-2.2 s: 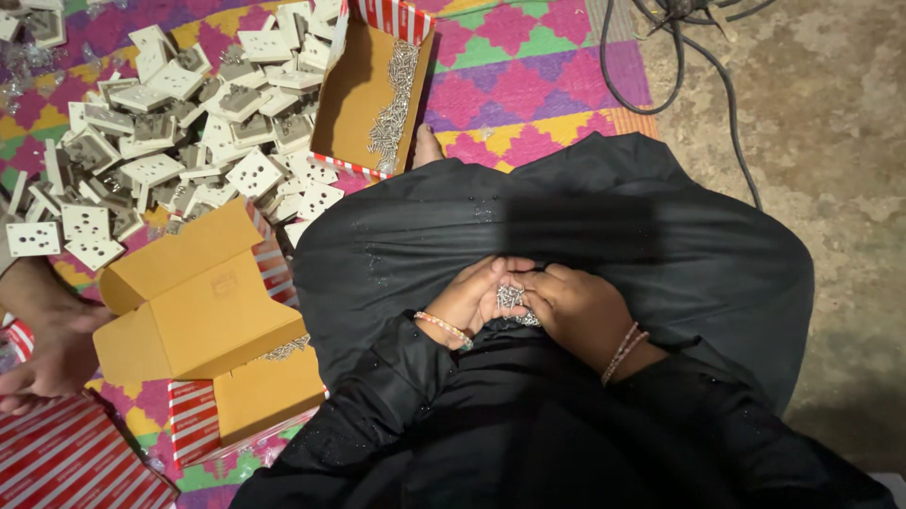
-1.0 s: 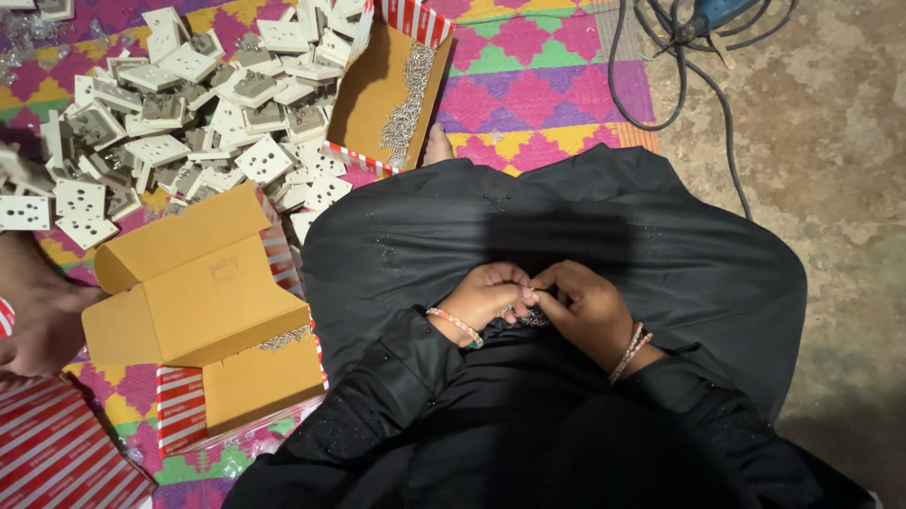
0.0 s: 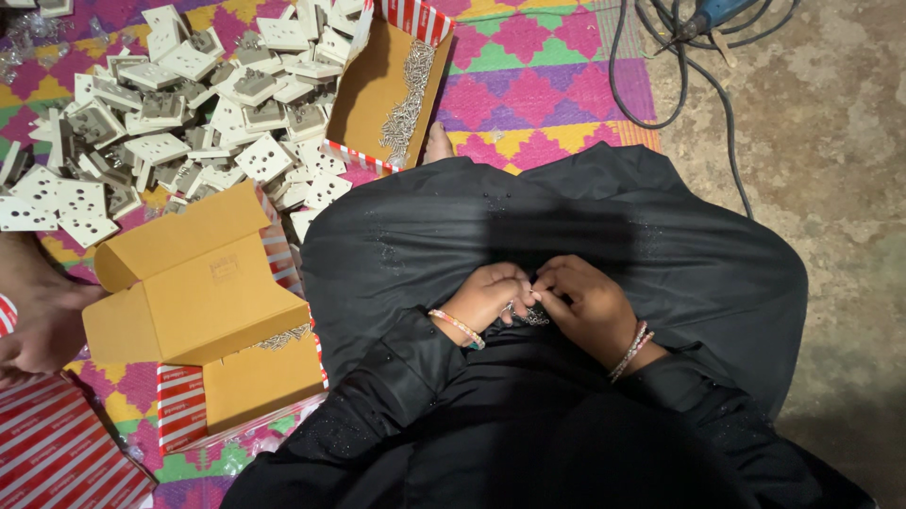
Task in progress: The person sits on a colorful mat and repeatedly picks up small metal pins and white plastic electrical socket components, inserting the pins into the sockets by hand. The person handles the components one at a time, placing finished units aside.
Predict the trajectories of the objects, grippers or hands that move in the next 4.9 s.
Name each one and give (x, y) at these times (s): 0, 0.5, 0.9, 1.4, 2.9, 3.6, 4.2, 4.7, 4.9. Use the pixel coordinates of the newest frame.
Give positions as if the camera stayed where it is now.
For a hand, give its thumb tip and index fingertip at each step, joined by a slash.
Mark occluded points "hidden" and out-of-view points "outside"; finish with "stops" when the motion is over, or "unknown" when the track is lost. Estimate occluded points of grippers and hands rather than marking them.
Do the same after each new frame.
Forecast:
handful of small metal pins: (510, 307) (509, 306) (508, 309) (511, 305) (508, 302) (507, 305) (495, 280) stops
left hand: (523, 286)/(529, 292) (524, 285)/(530, 290) (528, 286)/(531, 290) (529, 284)/(531, 293) (525, 272)/(534, 288) (526, 275)/(531, 288) (499, 247)/(511, 259) stops
right hand: (538, 293)/(538, 287) (542, 293)/(541, 287) (541, 292)/(542, 286) (540, 295)/(543, 287) (550, 290)/(551, 282) (552, 289)/(554, 282) (574, 274)/(570, 262) (520, 300)/(525, 301) (525, 295)/(528, 296)

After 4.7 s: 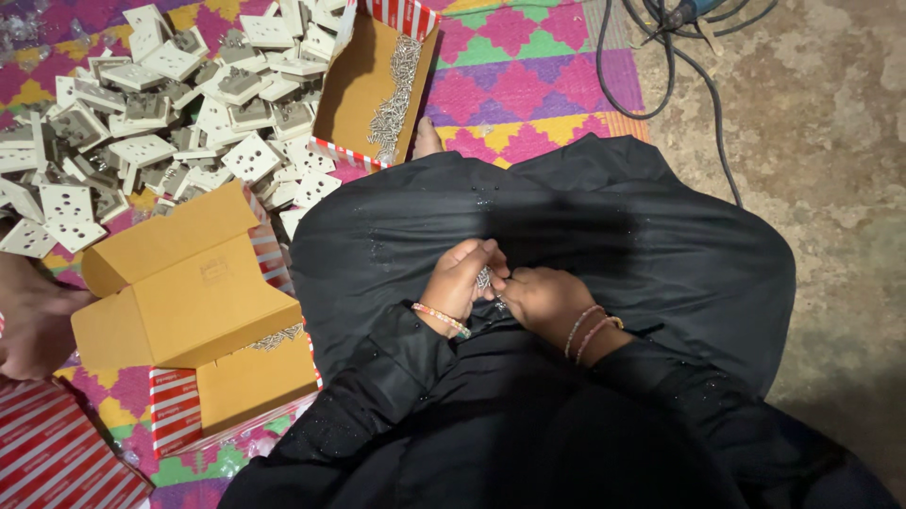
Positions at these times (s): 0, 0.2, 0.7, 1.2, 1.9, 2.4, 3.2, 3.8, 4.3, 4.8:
handful of small metal pins: (483, 280) (485, 276) (484, 276) (499, 295) stops
left hand: (489, 240)/(500, 257) (490, 239)/(501, 257) (488, 237)/(501, 256) (515, 268)/(524, 267) (516, 276)/(521, 278) (514, 271)/(518, 277) (516, 263)/(519, 279) (508, 255)/(518, 277) (510, 260)/(517, 277) (518, 268)/(520, 270)
right hand: (508, 295)/(513, 295) (513, 289)/(516, 290) (509, 291)/(521, 296) (530, 272)/(528, 264) (527, 280)/(523, 272) (532, 277)/(532, 272) stops

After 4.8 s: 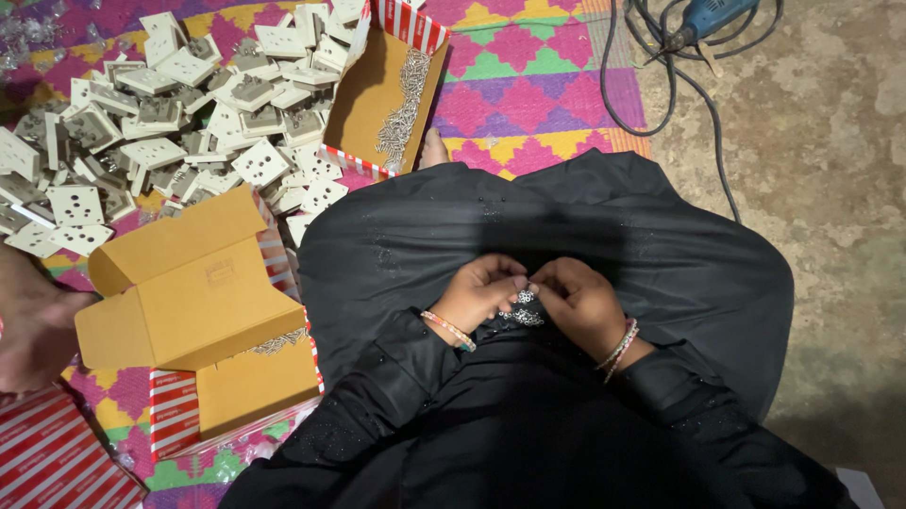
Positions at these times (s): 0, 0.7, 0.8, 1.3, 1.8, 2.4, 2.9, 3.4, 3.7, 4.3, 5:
left hand: (520, 279)/(522, 281) (504, 258)/(521, 268) (500, 255)/(524, 263) (510, 263)/(531, 265) (523, 289)/(527, 288) (520, 283)/(523, 290) (518, 275)/(522, 291) (518, 276)/(525, 287) (517, 275)/(525, 284) (517, 274)/(523, 288) (526, 280)/(524, 290)
right hand: (537, 287)/(538, 282) (557, 279)/(553, 270) (547, 281)/(543, 276) (524, 297)/(522, 291) (530, 290)/(532, 283) (532, 292)/(534, 286) (533, 290)/(535, 285) (540, 286)/(542, 280) stops

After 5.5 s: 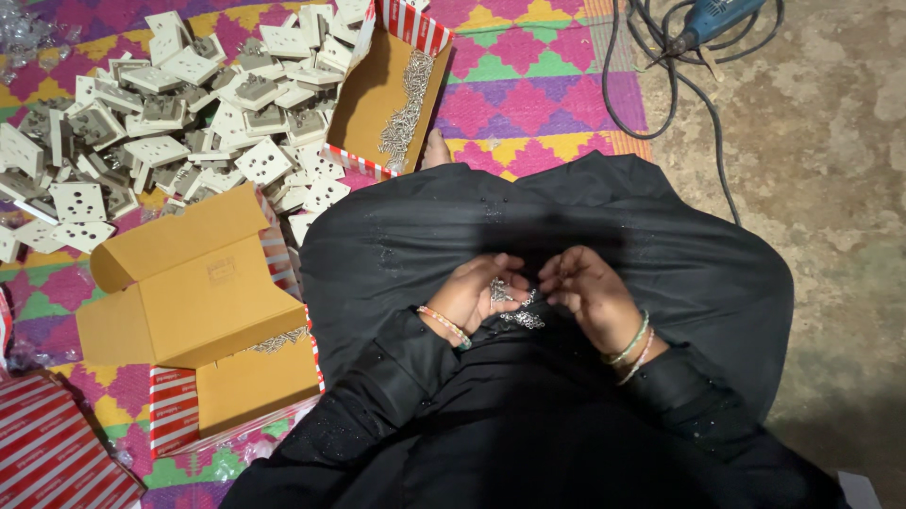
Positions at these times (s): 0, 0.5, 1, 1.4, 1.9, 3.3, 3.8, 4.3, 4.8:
handful of small metal pins: (498, 291) (505, 294) (505, 294) (498, 306) stops
left hand: (502, 258)/(520, 266) (499, 254)/(524, 259) (501, 256)/(525, 270) (517, 285)/(520, 287) (519, 290)/(521, 292) (522, 288)/(522, 292) (521, 288)/(523, 290) (515, 275)/(522, 288) (518, 278)/(522, 292)
right hand: (556, 286)/(556, 277) (518, 305)/(516, 293) (524, 300)/(525, 298) (533, 286)/(529, 286) (529, 296)/(529, 288) (533, 297)/(534, 291) (532, 299)/(533, 294) (537, 293)/(540, 288) (538, 291)/(541, 287)

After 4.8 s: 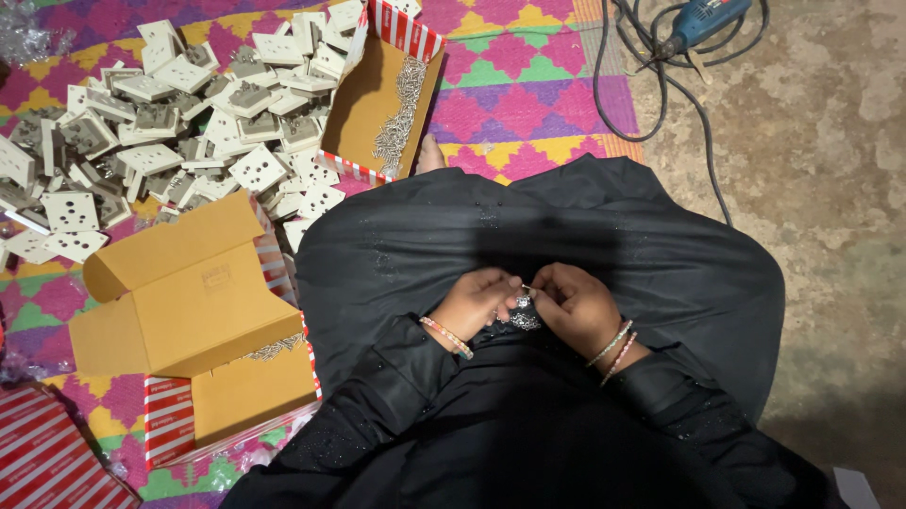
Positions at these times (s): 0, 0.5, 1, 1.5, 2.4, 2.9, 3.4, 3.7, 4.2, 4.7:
left hand: (514, 280)/(519, 294) (520, 284)/(520, 295) (499, 258)/(519, 274) (505, 265)/(529, 273) (512, 285)/(520, 287) (511, 284)/(514, 287) (508, 280)/(514, 290) (516, 279)/(519, 288) (515, 277)/(519, 288) (511, 270)/(519, 283)
right hand: (534, 293)/(537, 289) (533, 297)/(537, 292) (556, 280)/(553, 270) (520, 298)/(516, 292) (525, 292)/(526, 288) (524, 300)/(519, 287) (532, 292)/(527, 287) (532, 290)/(528, 283) (531, 289)/(530, 283) (537, 283)/(538, 277)

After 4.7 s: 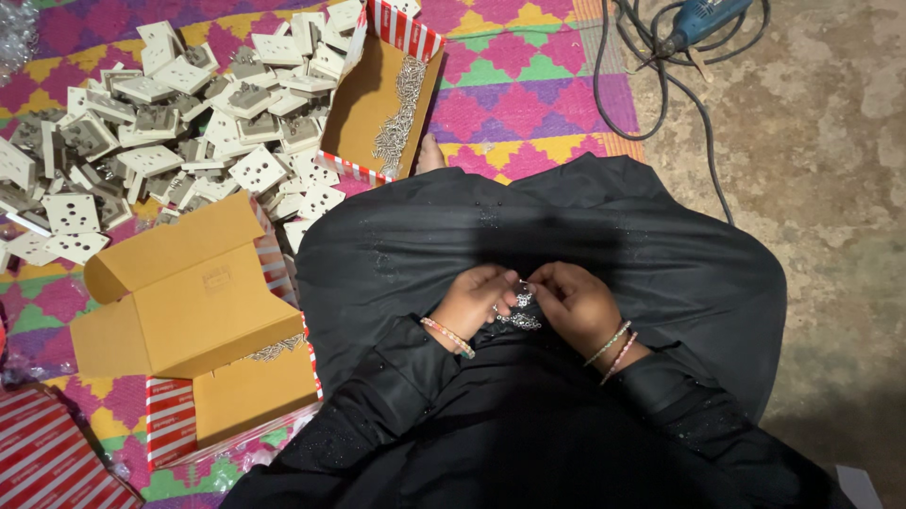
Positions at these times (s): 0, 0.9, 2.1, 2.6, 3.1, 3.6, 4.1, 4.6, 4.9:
handful of small metal pins: (495, 311) (498, 289) (500, 312) (500, 313) (497, 303) (497, 304) (501, 298) (501, 306) (504, 312)
left hand: (509, 274)/(518, 287) (488, 249)/(515, 263) (520, 282)/(516, 292) (518, 282)/(517, 290) (511, 272)/(515, 289) (509, 270)/(513, 293) (505, 266)/(518, 275) (512, 273)/(526, 281) (520, 290)/(524, 294)
right hand: (535, 287)/(536, 282) (515, 311)/(514, 299) (529, 290)/(524, 282) (530, 291)/(527, 282) (529, 290)/(527, 283) (533, 288)/(534, 282) (547, 284)/(541, 274) (518, 304)/(519, 297) (519, 293)/(520, 289)

